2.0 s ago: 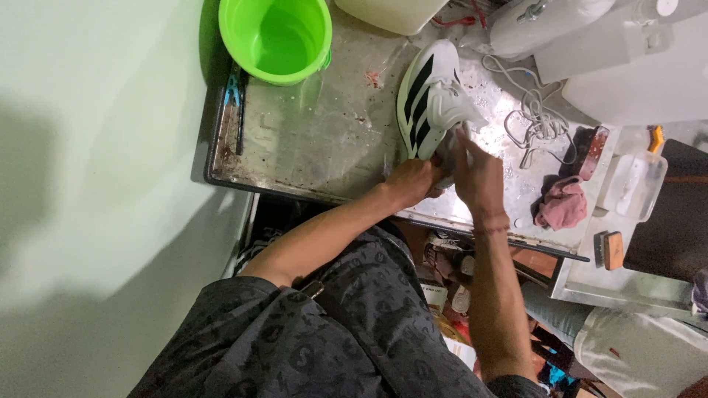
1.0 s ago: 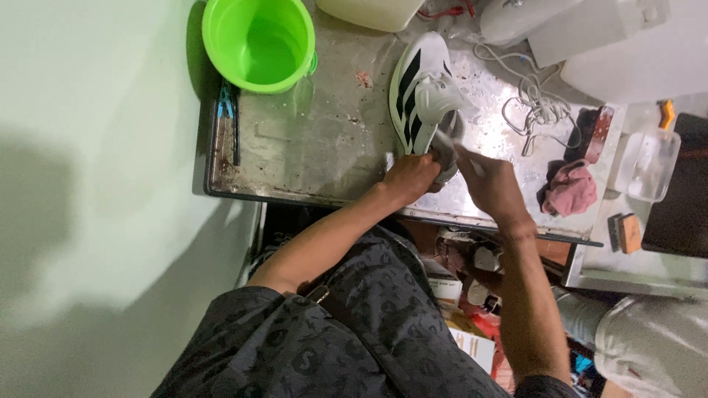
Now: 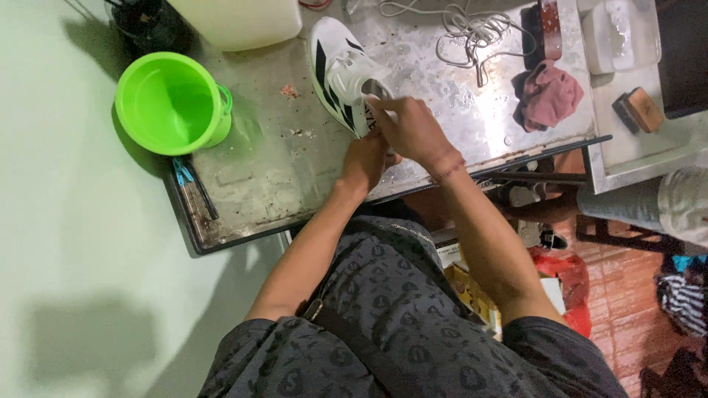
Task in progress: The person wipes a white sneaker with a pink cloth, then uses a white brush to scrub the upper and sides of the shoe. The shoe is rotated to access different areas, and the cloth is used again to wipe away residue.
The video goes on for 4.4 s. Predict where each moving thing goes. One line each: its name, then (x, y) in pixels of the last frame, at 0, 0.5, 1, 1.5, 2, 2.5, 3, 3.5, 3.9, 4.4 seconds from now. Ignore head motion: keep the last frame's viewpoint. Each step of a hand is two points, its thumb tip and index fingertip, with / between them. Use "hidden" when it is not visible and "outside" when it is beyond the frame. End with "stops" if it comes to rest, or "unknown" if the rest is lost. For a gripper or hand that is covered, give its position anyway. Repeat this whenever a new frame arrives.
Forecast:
white sneaker with black stripes: (350, 82) (346, 82) (345, 80) (343, 80) (343, 73) (344, 73) (341, 69) stops
white brush: (378, 104) (383, 116) (377, 101) (383, 121) (370, 92) (383, 113) (368, 91) (369, 98) (375, 112) (367, 84)
left hand: (399, 153)/(395, 134) (401, 151)/(389, 138) (392, 144)/(387, 142) (390, 147)/(384, 140) (386, 148)/(384, 145) (390, 136)/(389, 134) (388, 137)/(383, 129) (392, 145)/(382, 136) (381, 140)/(378, 140) (379, 139)/(379, 146)
right hand: (377, 117)/(371, 109) (385, 121)/(382, 121) (369, 112)/(363, 107) (381, 129)/(375, 117) (363, 102)/(355, 92) (382, 118)/(375, 113) (372, 116)/(366, 107) (370, 116)/(363, 105) (371, 130)/(366, 120) (363, 104)/(364, 94)

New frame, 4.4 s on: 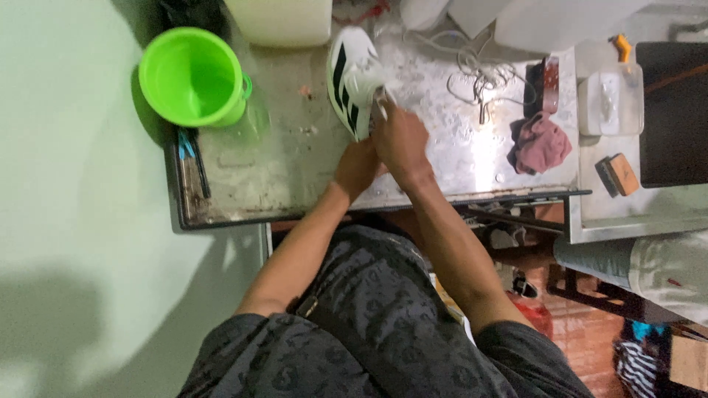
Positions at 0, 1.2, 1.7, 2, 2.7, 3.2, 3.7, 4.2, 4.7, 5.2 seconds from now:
white brush: (382, 106) (388, 121) (377, 106) (378, 110) (377, 110) (383, 120) (385, 102) (380, 118) (381, 113) (382, 134)
right hand: (375, 123)/(376, 115) (377, 122)/(377, 109) (372, 107)/(371, 98) (373, 108)/(372, 105) (371, 109)/(372, 102) (374, 125)/(377, 109) (373, 116)/(374, 108) (377, 127)/(374, 118) (373, 119)/(371, 106) (381, 149)/(377, 126)

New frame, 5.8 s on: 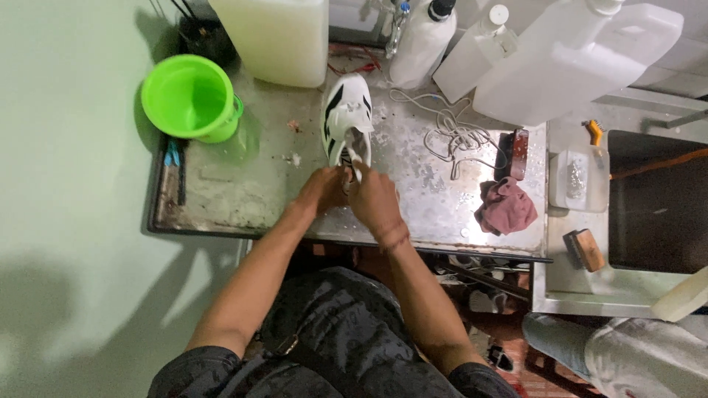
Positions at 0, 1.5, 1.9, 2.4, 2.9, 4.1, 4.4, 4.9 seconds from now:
white brush: (355, 166) (350, 163) (351, 155) (348, 147) (346, 148) (357, 140) (355, 141) (350, 145)
left hand: (359, 191)/(356, 185) (350, 189)/(347, 190) (354, 196)/(348, 198) (352, 198)/(344, 201) stops
right hand: (351, 180)/(351, 164) (341, 184)/(347, 169) (342, 176)/(350, 161) (341, 165)/(348, 151) (337, 172)/(346, 149) (346, 144)/(352, 138) (342, 152)/(344, 144) (344, 157)/(344, 154)

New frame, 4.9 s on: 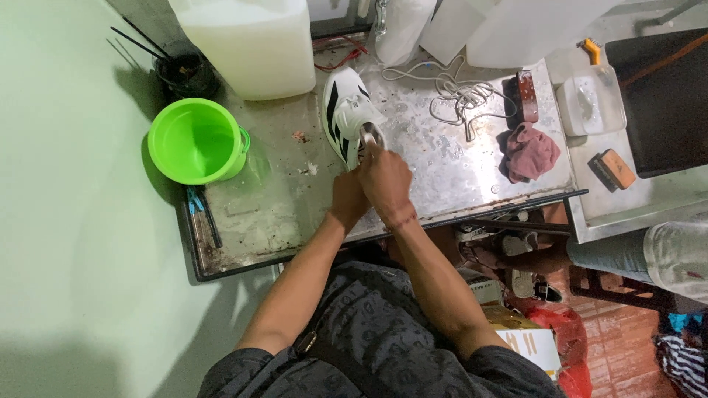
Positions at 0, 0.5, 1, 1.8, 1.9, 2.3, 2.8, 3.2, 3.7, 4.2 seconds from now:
right hand: (367, 157)/(364, 153) (366, 147)/(364, 146) (365, 152)/(362, 150) (365, 150)/(363, 143) (362, 143)/(360, 136) (363, 148)/(361, 141) (363, 147)/(362, 142) (358, 143)/(357, 137) (364, 148)/(362, 141) (362, 150)/(360, 141)

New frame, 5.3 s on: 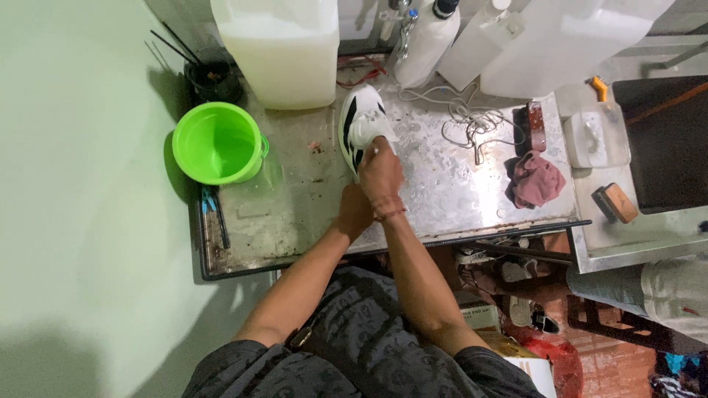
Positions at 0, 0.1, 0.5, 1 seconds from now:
white brush: (374, 149) (372, 156) (379, 166) (382, 159)
right hand: (369, 154)/(369, 149) (366, 160)/(364, 152) (373, 168)/(372, 156) (376, 164)/(373, 155)

